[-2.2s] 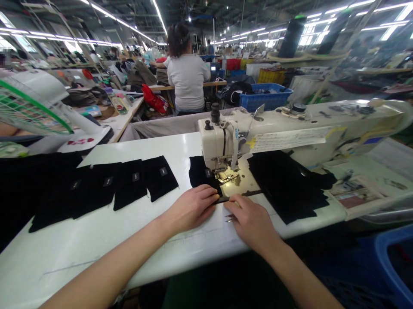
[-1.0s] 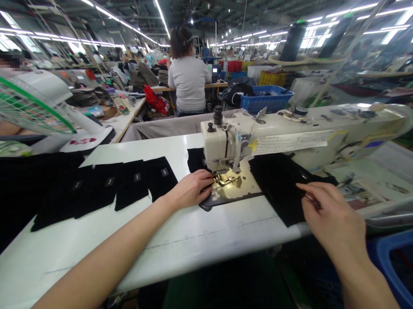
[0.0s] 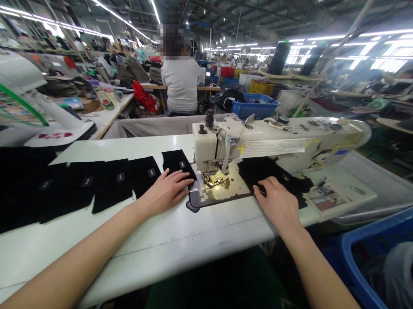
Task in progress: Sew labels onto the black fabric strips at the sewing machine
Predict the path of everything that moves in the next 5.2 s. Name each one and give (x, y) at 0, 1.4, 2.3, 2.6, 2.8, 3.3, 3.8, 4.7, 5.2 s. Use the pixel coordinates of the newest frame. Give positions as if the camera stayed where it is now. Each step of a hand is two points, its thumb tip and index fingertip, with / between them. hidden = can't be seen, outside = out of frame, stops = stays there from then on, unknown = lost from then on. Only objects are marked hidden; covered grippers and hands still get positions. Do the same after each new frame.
black fabric strip with label: (179, 166) (162, 160) stops
black fabric strip with label: (259, 174) (200, 231) (200, 223) (200, 222) (200, 222) (200, 221) (199, 210) (198, 195) (196, 185)
small metal thread snips: (261, 191) (240, 257) (231, 267) (231, 266) (230, 266) (227, 264) (225, 268) (221, 239) (219, 224)
left hand: (189, 191)/(195, 183) (201, 193)/(198, 194) (205, 189)/(205, 189) (204, 189)/(206, 188) (204, 189)/(206, 188) (203, 188)/(206, 186) (210, 258)/(219, 248) (209, 236)/(217, 228) (207, 223)/(213, 216)
right hand: (258, 185)/(258, 186) (222, 248)/(219, 235) (227, 248)/(216, 245) (227, 247)/(215, 245) (229, 247)/(216, 246) (232, 249)/(215, 247) (233, 257)/(214, 243) (225, 233)/(213, 227) (222, 219)/(211, 214)

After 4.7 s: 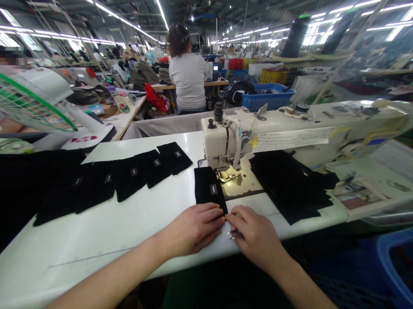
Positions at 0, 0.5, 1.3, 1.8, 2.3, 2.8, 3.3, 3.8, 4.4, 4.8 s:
black fabric strip with label: (175, 158) (175, 158) (175, 158) (175, 158) (175, 158) (175, 158) (142, 153) stops
black fabric strip with label: (209, 191) (207, 181) (202, 167) (198, 158) (199, 158) (198, 153) (176, 158) (174, 162) stops
black fabric strip with label: hidden hidden hidden hidden (272, 180) (270, 176) (270, 179) (279, 190) (220, 219) (214, 223)
small metal thread snips: (234, 234) (231, 219) (275, 197) (282, 199) (295, 198) (287, 198) (281, 199) (324, 223) (272, 250) (251, 260)
left hand: (222, 230)/(230, 223) (219, 218)/(225, 211) (215, 196)/(221, 192) (213, 186)/(219, 183) (213, 185)/(219, 182) (210, 172)/(212, 172) (176, 169)/(170, 157) (196, 191)/(196, 179) (217, 187)/(216, 190) (216, 184)/(214, 185)
right hand: (238, 228)/(226, 221) (234, 214)/(223, 209) (268, 193)/(272, 186) (277, 192)/(276, 191) (288, 188)/(287, 188) (272, 191)/(276, 185) (278, 194)/(275, 192) (299, 205)/(292, 203) (252, 235)/(243, 229) (237, 253)/(229, 246)

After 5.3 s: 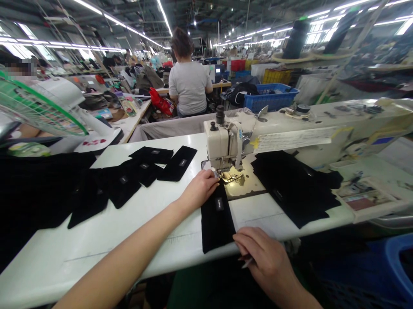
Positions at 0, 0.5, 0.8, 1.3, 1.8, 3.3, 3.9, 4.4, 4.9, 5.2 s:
black fabric strip with label: (217, 216) (217, 216) (217, 215) (218, 214) (215, 201) (208, 174) (204, 165) (201, 158) (201, 157) (198, 156)
black fabric strip with label: hidden hidden hidden hidden hidden hidden (275, 181) (286, 191) (293, 197) (241, 218)
small metal thread snips: (248, 261) (246, 259) (244, 256) (244, 260) (245, 253) (244, 209) (289, 194) (313, 192) (349, 210) (291, 223)
left hand: (218, 183)/(219, 185) (218, 183)/(219, 183) (218, 183)/(219, 182) (222, 209)/(227, 207) (227, 246)/(236, 236) (220, 207)/(226, 200) (218, 193)/(223, 188) (216, 185)/(221, 182) (216, 184)/(221, 180) (211, 177)/(213, 177)
right hand: (252, 246)/(234, 240) (250, 247)/(234, 242) (250, 246)/(235, 243) (253, 250)/(232, 238) (252, 247)/(231, 235) (248, 202)/(236, 196) (284, 187)/(285, 187) (306, 180)/(305, 177) (313, 189)/(311, 183) (264, 211)/(257, 210)

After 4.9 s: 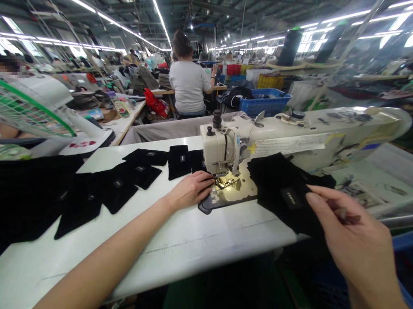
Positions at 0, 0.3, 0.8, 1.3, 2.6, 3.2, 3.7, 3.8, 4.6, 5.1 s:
black fabric strip with label: (290, 203) (238, 226) (216, 231) (214, 228) (212, 221) (209, 208) (209, 205) (209, 202) (205, 183) (202, 174)
small metal thread snips: (345, 216) (290, 231) (259, 258) (252, 270) (242, 270) (242, 280) (240, 265) (239, 259) (229, 219) (235, 212)
left hand: (212, 189)/(217, 185) (207, 182)/(209, 182) (217, 192)/(214, 195) (218, 191)/(215, 194) (215, 189)/(216, 187) (225, 236)/(224, 236) (223, 253)/(230, 243) (222, 249)/(229, 238) (217, 216)/(222, 210) (216, 201)/(220, 196)
right hand: (310, 196)/(307, 188) (262, 218)/(255, 217) (239, 248)/(233, 234) (235, 263)/(230, 256) (250, 257)/(230, 252) (252, 264)/(228, 248) (249, 255)/(227, 238) (247, 250)/(226, 235) (232, 213)/(222, 209) (241, 207)/(228, 203)

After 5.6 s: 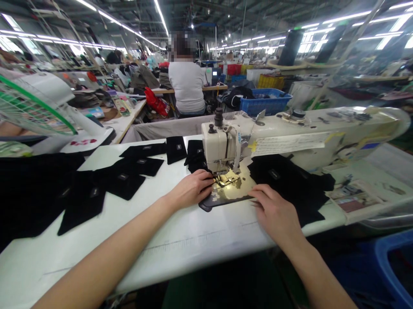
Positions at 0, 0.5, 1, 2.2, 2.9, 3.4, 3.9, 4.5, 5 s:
black fabric strip with label: (199, 164) (198, 164) (196, 162) (172, 181) (173, 184) stops
black fabric strip with label: hidden hidden (277, 187) (271, 198) (217, 245) (232, 280) (211, 245) (212, 226) (212, 220)
small metal thread snips: (256, 203) (272, 196) (290, 182) (310, 224) hidden hidden (260, 277) (250, 273) (245, 263)
left hand: (214, 188)/(217, 185) (213, 188)/(218, 183) (213, 186)/(218, 183) (185, 208)/(186, 207) (228, 220)/(225, 218) (226, 265)/(229, 256) (210, 195)/(211, 199) (215, 190)/(215, 192) (216, 187)/(217, 186)
right hand: (262, 202)/(248, 196) (277, 195)/(264, 188) (285, 177)/(287, 168) (278, 216)/(275, 206) (241, 218)/(238, 213) unknown

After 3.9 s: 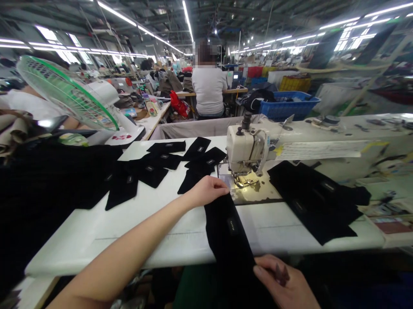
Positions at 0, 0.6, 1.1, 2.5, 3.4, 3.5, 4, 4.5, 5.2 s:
black fabric strip with label: (229, 238) (230, 221) (231, 216) (230, 202) (228, 187) (228, 185) (226, 177) (223, 170) (220, 162)
small metal thread snips: (277, 276) (269, 271) (262, 260) (257, 263) (251, 230) (250, 227) (247, 218) (252, 225) (254, 223)
left hand: (230, 192)/(230, 196) (234, 189)/(234, 191) (235, 185)/(235, 185) (241, 249)/(250, 239) (241, 228)/(246, 220) (240, 225)/(246, 218) (237, 212)/(242, 206) (235, 201)/(240, 195) (234, 189)/(237, 185)
right hand: (251, 264)/(249, 268) (261, 255)/(245, 244) (257, 245)/(247, 241) (268, 255)/(245, 236) (257, 227)/(242, 218) (257, 224)/(242, 216) (254, 215)/(240, 207) (263, 222)/(246, 213) (264, 222)/(247, 214)

